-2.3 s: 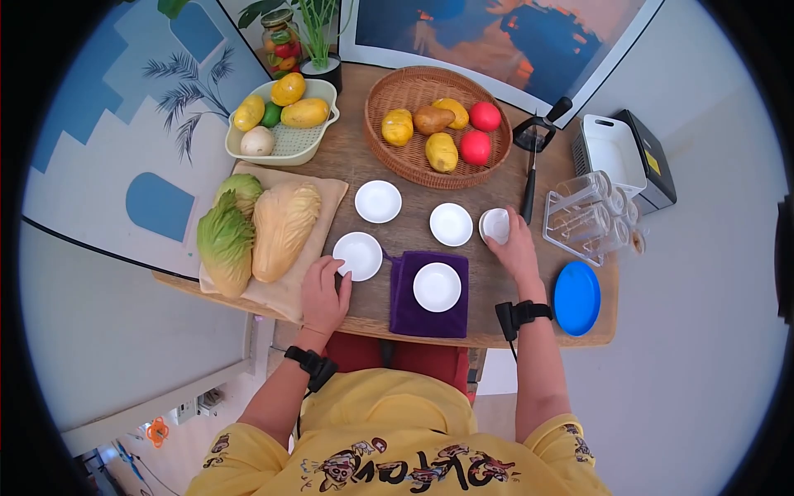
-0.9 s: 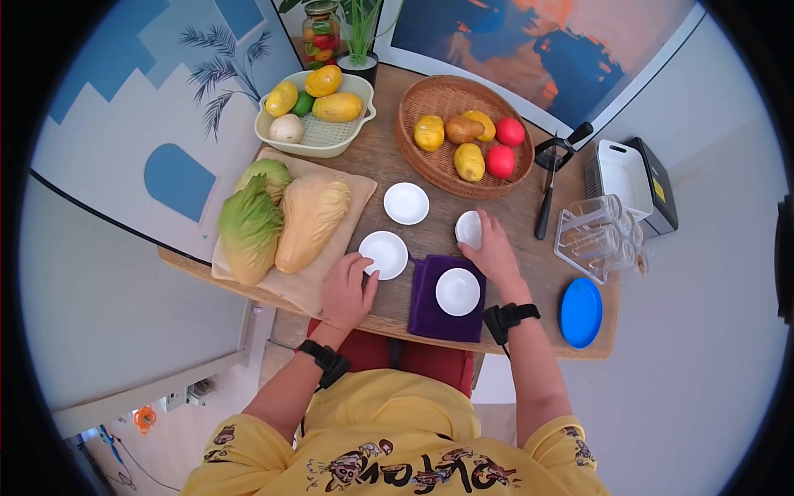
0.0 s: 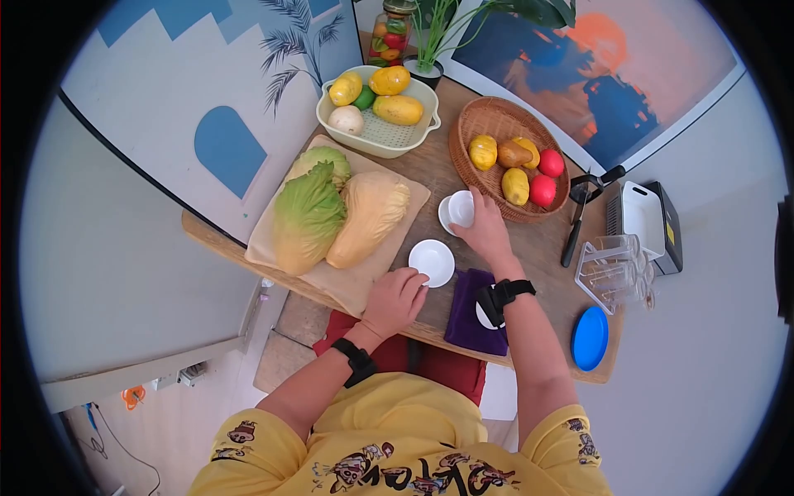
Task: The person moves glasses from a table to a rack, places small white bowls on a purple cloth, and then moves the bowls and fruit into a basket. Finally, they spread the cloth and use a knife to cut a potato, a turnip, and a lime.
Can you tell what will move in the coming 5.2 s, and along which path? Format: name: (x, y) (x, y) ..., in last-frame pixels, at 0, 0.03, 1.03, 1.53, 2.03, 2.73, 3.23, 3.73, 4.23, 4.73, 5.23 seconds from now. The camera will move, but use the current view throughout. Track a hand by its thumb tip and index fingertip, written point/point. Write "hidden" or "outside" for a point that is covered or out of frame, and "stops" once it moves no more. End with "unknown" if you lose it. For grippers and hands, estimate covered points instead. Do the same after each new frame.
small white bowl: (462, 207) (461, 208) (463, 218) (442, 259) (434, 258) (455, 260) (509, 298) (503, 303) (502, 301) (585, 308) (599, 337)
right hand: (452, 227)/(473, 186) (451, 228)/(473, 187) (451, 239)/(474, 196) (431, 282)/(447, 233) (425, 282)/(435, 234) (436, 283)/(461, 235) (491, 314)/(520, 273) (485, 320)/(513, 281) (477, 319)/(508, 280) (563, 315)/(598, 294) (586, 338)/(612, 330)

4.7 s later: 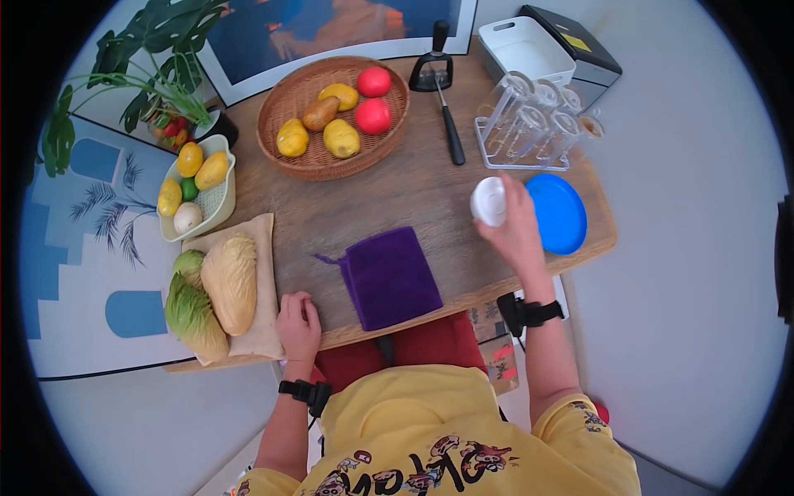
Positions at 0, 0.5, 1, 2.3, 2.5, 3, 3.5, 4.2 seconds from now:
small white bowl: (491, 201) (565, 206) (568, 211) stops
purple cloth: (391, 278) (391, 278) (391, 278) (388, 282) (377, 276) (409, 307) (375, 241) (375, 241)
left hand: (307, 303)/(307, 299) (308, 302)/(307, 298) (309, 299)/(307, 297) (355, 276)/(352, 266) (325, 277)/(324, 268) (227, 358)/(226, 353) (283, 219)/(267, 204) (348, 274)/(331, 241)
right hand: (480, 222)/(503, 171) (552, 216)/(577, 187) (495, 210)/(505, 188) (389, 267)/(393, 259) (430, 253)/(437, 248) (584, 274)/(594, 273) (441, 194)/(448, 169) (406, 245)/(402, 218)

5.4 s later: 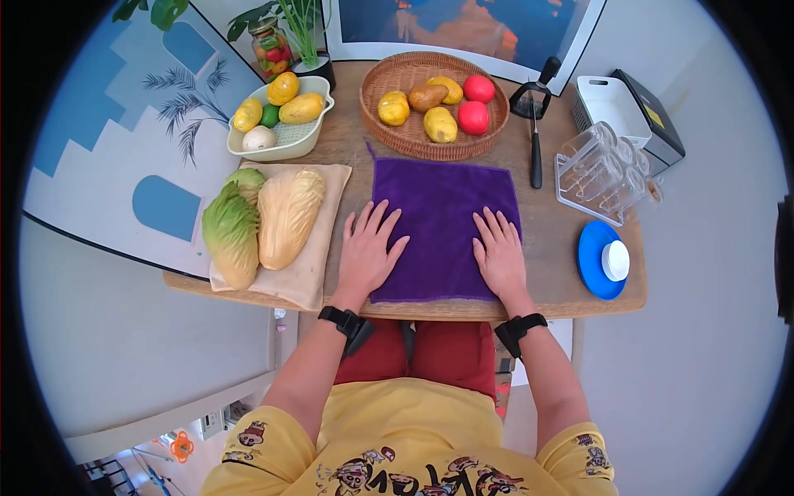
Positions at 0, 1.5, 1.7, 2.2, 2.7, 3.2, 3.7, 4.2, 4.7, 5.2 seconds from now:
yellow potato: (440, 124) (441, 123) (441, 113) (425, 244) (420, 244) (421, 243) (422, 246) (408, 241) (417, 239) (417, 237)
black-handled chef's knife: (535, 139) (535, 139) (535, 139) (535, 139) (538, 137) (541, 133) (529, 178) (480, 208) (490, 218) (499, 218)
left hand: (404, 239)/(396, 210) (450, 141)/(450, 108) (448, 136)/(450, 98) (425, 270)/(436, 231) (422, 269)/(435, 230) (424, 270)/(436, 230) (426, 270)/(429, 228) (420, 255)/(399, 221) (402, 227)/(425, 223) (394, 225)/(425, 226)
right hand: (475, 240)/(478, 214) (482, 222)/(483, 203) unknown

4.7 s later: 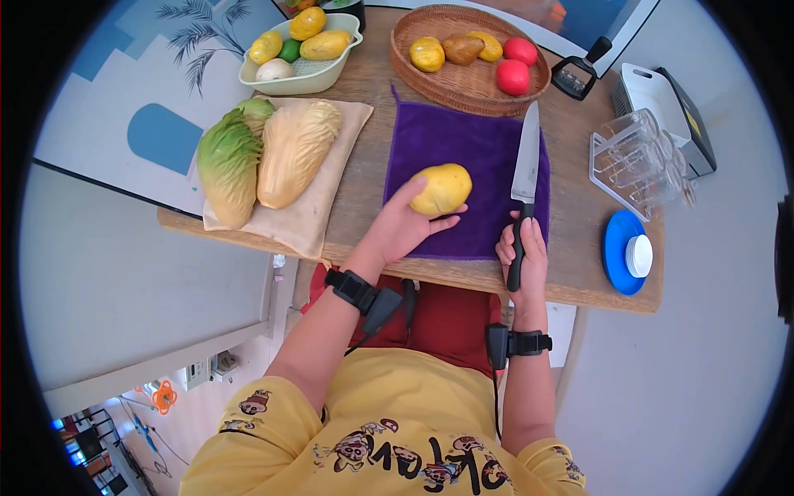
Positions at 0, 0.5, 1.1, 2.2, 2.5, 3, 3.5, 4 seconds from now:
black-handled chef's knife: (525, 180) (535, 182) (485, 181) (466, 185) (495, 187) (482, 186) (476, 184) (492, 184)
right hand: (528, 218)/(514, 213) (536, 220)/(519, 212) (500, 249)/(497, 241) (489, 261)/(492, 247) (506, 255)/(506, 248) (499, 259)/(502, 249) (497, 259)/(500, 249) (506, 257)/(509, 250)

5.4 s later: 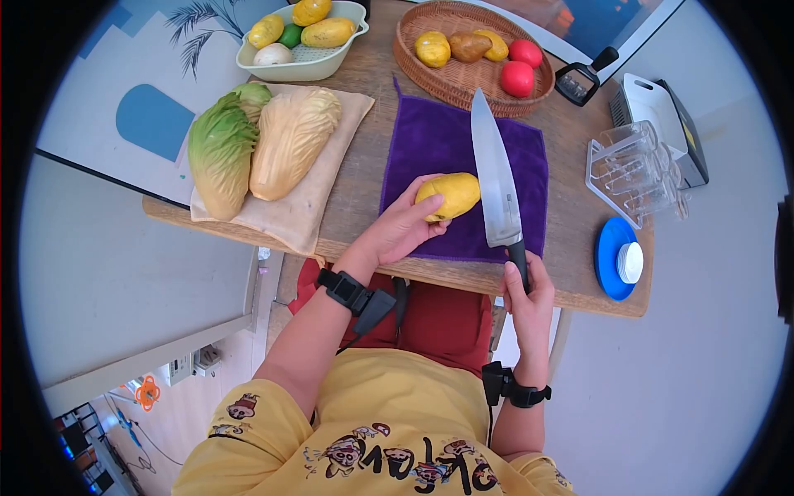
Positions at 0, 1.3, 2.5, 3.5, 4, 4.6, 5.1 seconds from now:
left hand: (439, 193)/(448, 177) (449, 211)/(452, 178) (448, 219)/(451, 174) (443, 194)/(450, 179) (445, 197)/(450, 176) (445, 201)/(449, 175) (447, 204)/(450, 176)
right hand: (505, 263)/(508, 254) (509, 267)/(515, 256) (522, 266)/(526, 254) (504, 270)/(510, 258) stops

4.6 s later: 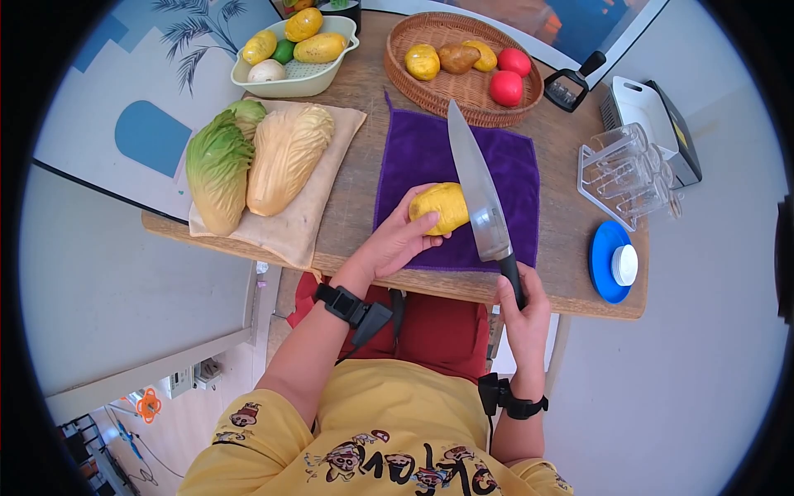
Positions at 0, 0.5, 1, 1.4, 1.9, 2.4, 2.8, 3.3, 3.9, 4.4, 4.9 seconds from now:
black-handled chef's knife: (481, 202) (474, 203) (462, 206) (438, 215) (448, 209) (469, 203) (454, 208) (445, 210) (443, 210) (462, 205) (464, 204)
left hand: (437, 213)/(440, 187) (439, 216)/(442, 188) (433, 205)/(440, 184) (414, 189)/(439, 184) (425, 197)/(437, 185) (419, 194)/(439, 185) (416, 193)/(444, 193) (419, 195)/(441, 191) (420, 195)/(441, 191) (421, 196)/(441, 190) (425, 201)/(441, 189)
right hand: (498, 279)/(505, 267) (497, 278)/(504, 268) (488, 281)/(496, 269) (469, 284)/(480, 271) (474, 285)/(483, 273) (489, 280)/(497, 270) (481, 282)/(492, 270) (478, 285)/(488, 273) (478, 287)/(487, 275) (487, 282)/(496, 271) (489, 282)/(499, 271)

